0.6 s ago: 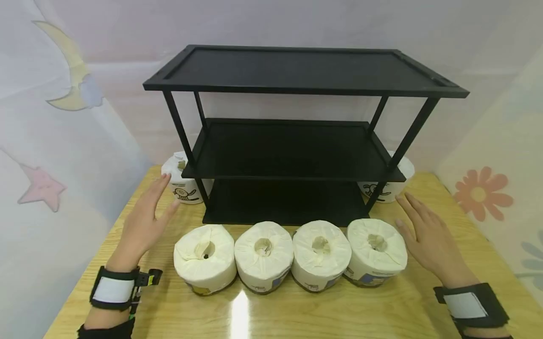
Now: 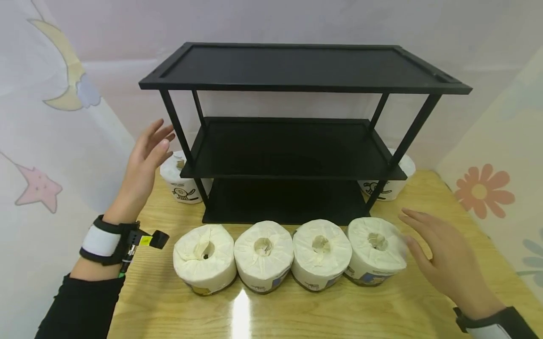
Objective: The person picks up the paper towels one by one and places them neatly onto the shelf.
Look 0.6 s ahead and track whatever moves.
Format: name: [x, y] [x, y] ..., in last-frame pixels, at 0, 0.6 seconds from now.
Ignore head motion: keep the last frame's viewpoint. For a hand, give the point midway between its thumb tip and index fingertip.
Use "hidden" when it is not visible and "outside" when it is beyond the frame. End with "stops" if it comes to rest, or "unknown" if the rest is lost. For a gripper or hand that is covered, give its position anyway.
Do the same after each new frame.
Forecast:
left hand: [168, 129] [180, 116]
right hand: [408, 226] [381, 262]

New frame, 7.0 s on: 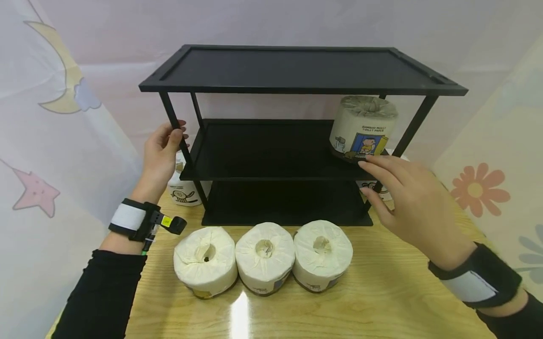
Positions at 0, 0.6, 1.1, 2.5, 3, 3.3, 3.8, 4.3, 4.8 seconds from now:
right hand: [369, 176] [368, 226] [345, 262] [329, 270] [330, 268] [333, 268] [347, 263] [361, 253] [358, 236]

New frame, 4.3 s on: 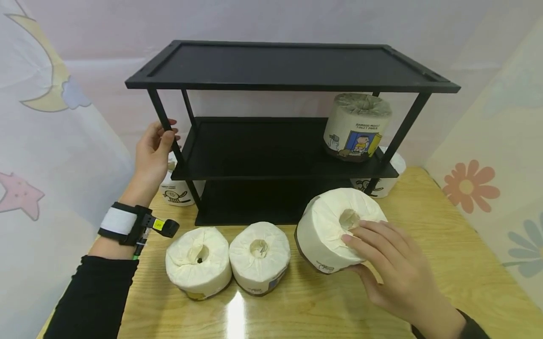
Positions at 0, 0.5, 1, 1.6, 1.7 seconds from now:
right hand: [355, 252] [352, 236] [336, 214] [330, 181] [330, 176]

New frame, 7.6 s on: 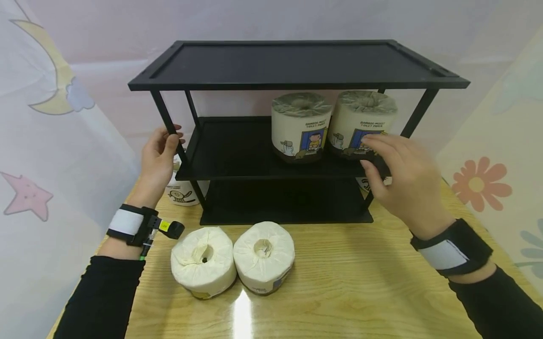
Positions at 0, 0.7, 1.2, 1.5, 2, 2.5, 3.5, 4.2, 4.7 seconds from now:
white toilet paper roll with black cartoon drawing: hidden [383, 174] [383, 174] [383, 174] [383, 174] [383, 174] [383, 173] [384, 173] [395, 175]
right hand: [372, 148] [436, 143] [425, 158] [417, 164] [404, 171] [401, 168] [392, 175] [396, 174] [397, 175]

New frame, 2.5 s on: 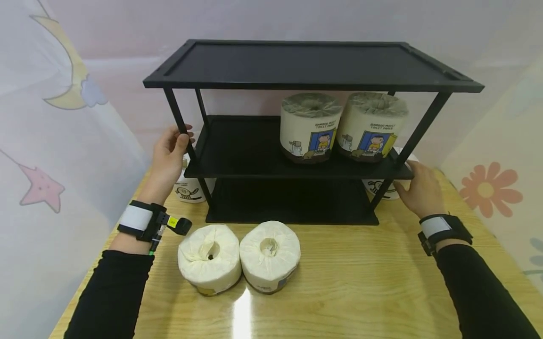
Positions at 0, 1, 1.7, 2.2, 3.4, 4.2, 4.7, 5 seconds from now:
white toilet paper roll with black cartoon drawing: [389, 176] [391, 176] [391, 176] [402, 177] [436, 194] [438, 203] [426, 208] [407, 211]
right hand: [408, 171] [399, 177] [403, 176] [405, 177] [442, 207] [445, 219] [435, 232] [421, 239]

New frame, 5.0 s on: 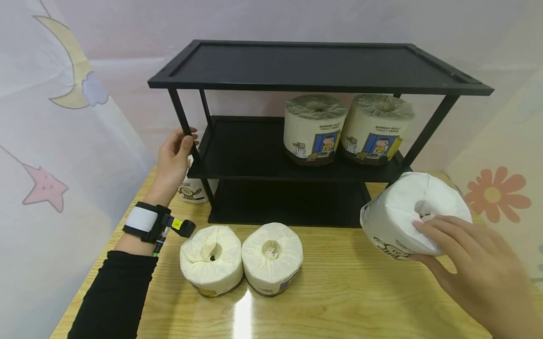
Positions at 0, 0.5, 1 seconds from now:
white toilet paper roll with black cartoon drawing: [415, 216] [381, 212] [351, 206]
right hand: [427, 244] [397, 243] [365, 236]

